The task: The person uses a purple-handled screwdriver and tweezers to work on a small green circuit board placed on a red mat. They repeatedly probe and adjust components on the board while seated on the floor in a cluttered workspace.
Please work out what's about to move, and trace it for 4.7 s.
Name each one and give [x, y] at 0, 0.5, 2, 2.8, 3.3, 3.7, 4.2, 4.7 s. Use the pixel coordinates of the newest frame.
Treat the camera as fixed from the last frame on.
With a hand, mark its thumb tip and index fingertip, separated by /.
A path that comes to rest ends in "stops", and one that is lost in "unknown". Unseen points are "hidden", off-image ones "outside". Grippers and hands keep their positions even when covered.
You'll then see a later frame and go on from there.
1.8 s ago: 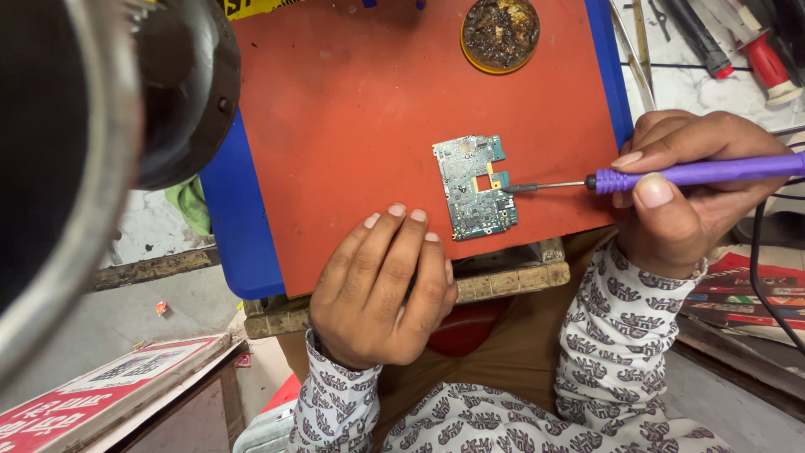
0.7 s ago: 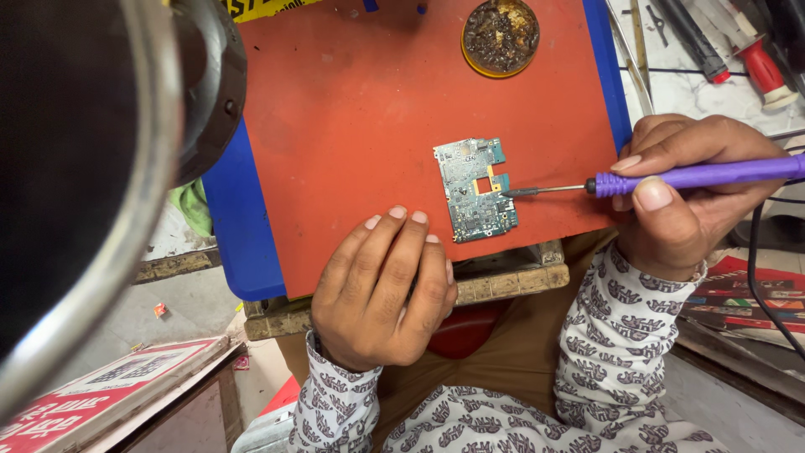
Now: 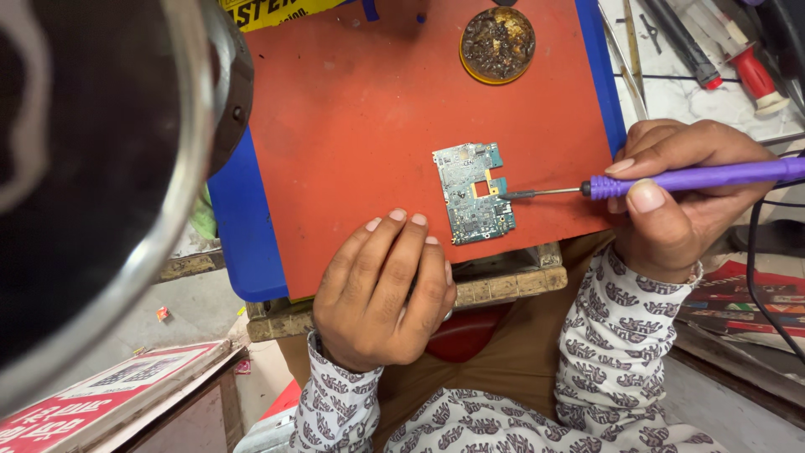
purple-handled soldering iron: [664, 181] [663, 179] [682, 185] [711, 217] [685, 177] [674, 184] [650, 187] [661, 192]
right hand: [637, 178]/[637, 171] [637, 178]/[638, 168] [640, 191]/[629, 182] [674, 223]/[659, 212] [644, 179]/[631, 175] [640, 187]/[627, 175] [626, 195]/[622, 186] [642, 204]/[635, 189]

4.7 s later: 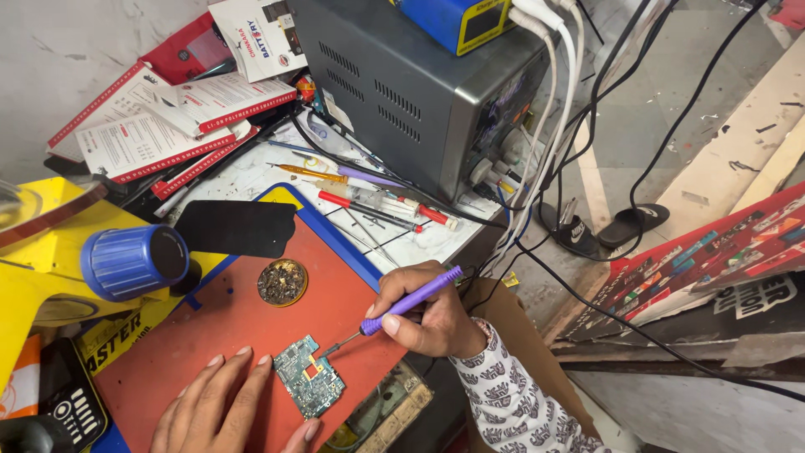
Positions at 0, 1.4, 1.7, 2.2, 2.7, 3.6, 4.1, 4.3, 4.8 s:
purple-handled soldering iron: [398, 310] [399, 300] [397, 302] [396, 302] [395, 303] [397, 302] [401, 289] [401, 282] [408, 272]
left hand: [306, 421]/[258, 361] [305, 415]/[252, 360] [303, 416]/[248, 360] [309, 422]/[238, 353] [245, 395]/[231, 380] [256, 395]/[232, 368] [302, 419]/[248, 373] [308, 425]/[267, 344] [307, 412]/[254, 338]
right hand: [389, 323]/[386, 315] [374, 307]/[388, 298] [375, 309]/[389, 298] [375, 310]/[393, 298] [376, 309]/[395, 297] [378, 304]/[398, 293] [384, 290]/[400, 279] [387, 281]/[400, 272] [398, 269]/[407, 264]

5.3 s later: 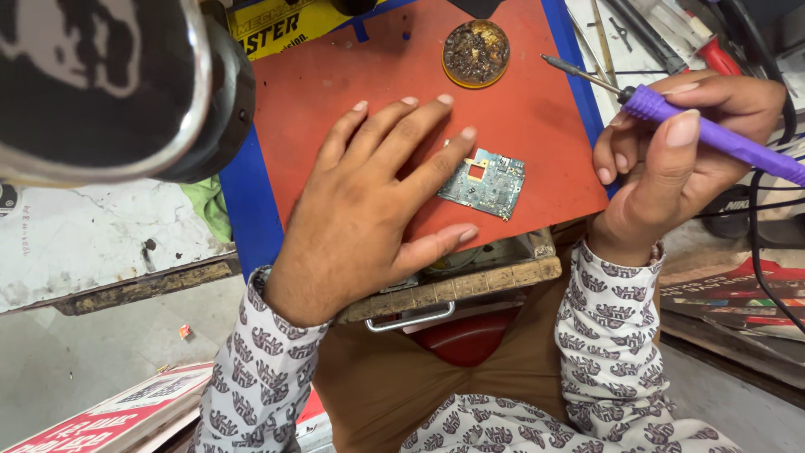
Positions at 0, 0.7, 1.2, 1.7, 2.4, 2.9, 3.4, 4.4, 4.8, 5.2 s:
purple-handled soldering iron: [689, 123] [683, 128] [684, 128] [643, 173] [629, 176] stops
small green circuit board: [481, 181] [464, 193] [474, 163] [465, 166] stops
left hand: [468, 235]/[457, 143] [405, 207]/[383, 202] [453, 213]/[431, 138] [459, 226]/[430, 142] [457, 228]/[429, 138] stops
right hand: [685, 118]/[686, 112] [675, 117]/[680, 111] [670, 121]/[683, 108] [594, 164]/[612, 154] [582, 166]/[601, 156] stops

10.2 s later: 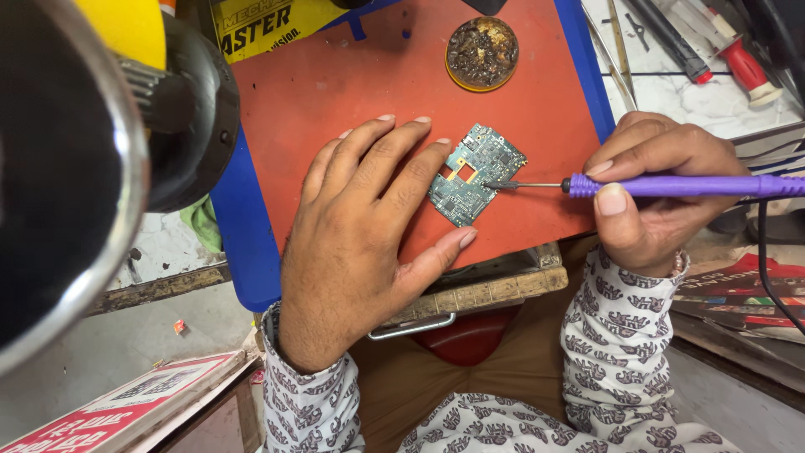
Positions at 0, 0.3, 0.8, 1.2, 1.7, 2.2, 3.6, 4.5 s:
purple-handled soldering iron: [652, 186] [655, 184] [666, 184] [672, 185] [688, 244] [650, 278] [598, 306] [626, 290]
small green circuit board: [477, 176] [476, 176] [482, 182] [484, 187] [483, 191] stops
left hand: [464, 237]/[441, 143] [469, 240]/[442, 131] [423, 195]/[463, 123] [436, 227]/[474, 127] [453, 243]/[451, 142] [441, 211]/[451, 147] [450, 201]/[454, 154] [455, 201]/[460, 153]
right hand: [598, 177]/[620, 165] [600, 174]/[619, 163] [607, 176]/[625, 165] [615, 176]/[632, 165] [650, 221]/[678, 208] [590, 238]/[620, 232] [544, 268]/[573, 255] [579, 239]/[603, 237]

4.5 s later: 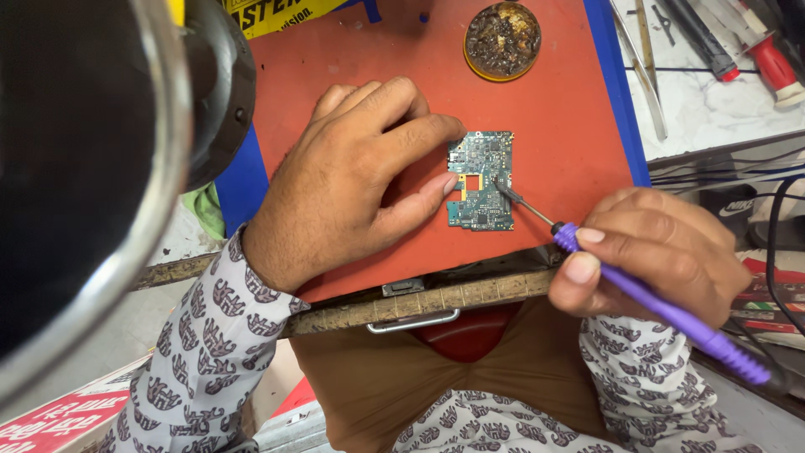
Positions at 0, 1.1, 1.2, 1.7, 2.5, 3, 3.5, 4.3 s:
purple-handled soldering iron: [623, 283] [711, 192] [705, 183] [661, 220] [651, 223] [669, 219] [744, 189] outside
metal tweezers: [640, 70] [640, 70] [640, 70] [640, 70] [640, 70] [640, 70] [640, 70] outside
left hand: [448, 188]/[455, 137] [458, 211]/[457, 129] [461, 245]/[458, 134] [453, 239]/[465, 131] [454, 240]/[465, 131] [451, 236]/[467, 131] [460, 264]/[463, 134] [639, 117]/[640, 103]
right hand: [577, 230]/[601, 228] [698, 206]/[720, 175] [695, 184]/[709, 159] [613, 195]/[618, 190] [599, 197]/[606, 191] [636, 196]/[637, 188] [733, 181]/[734, 163] outside

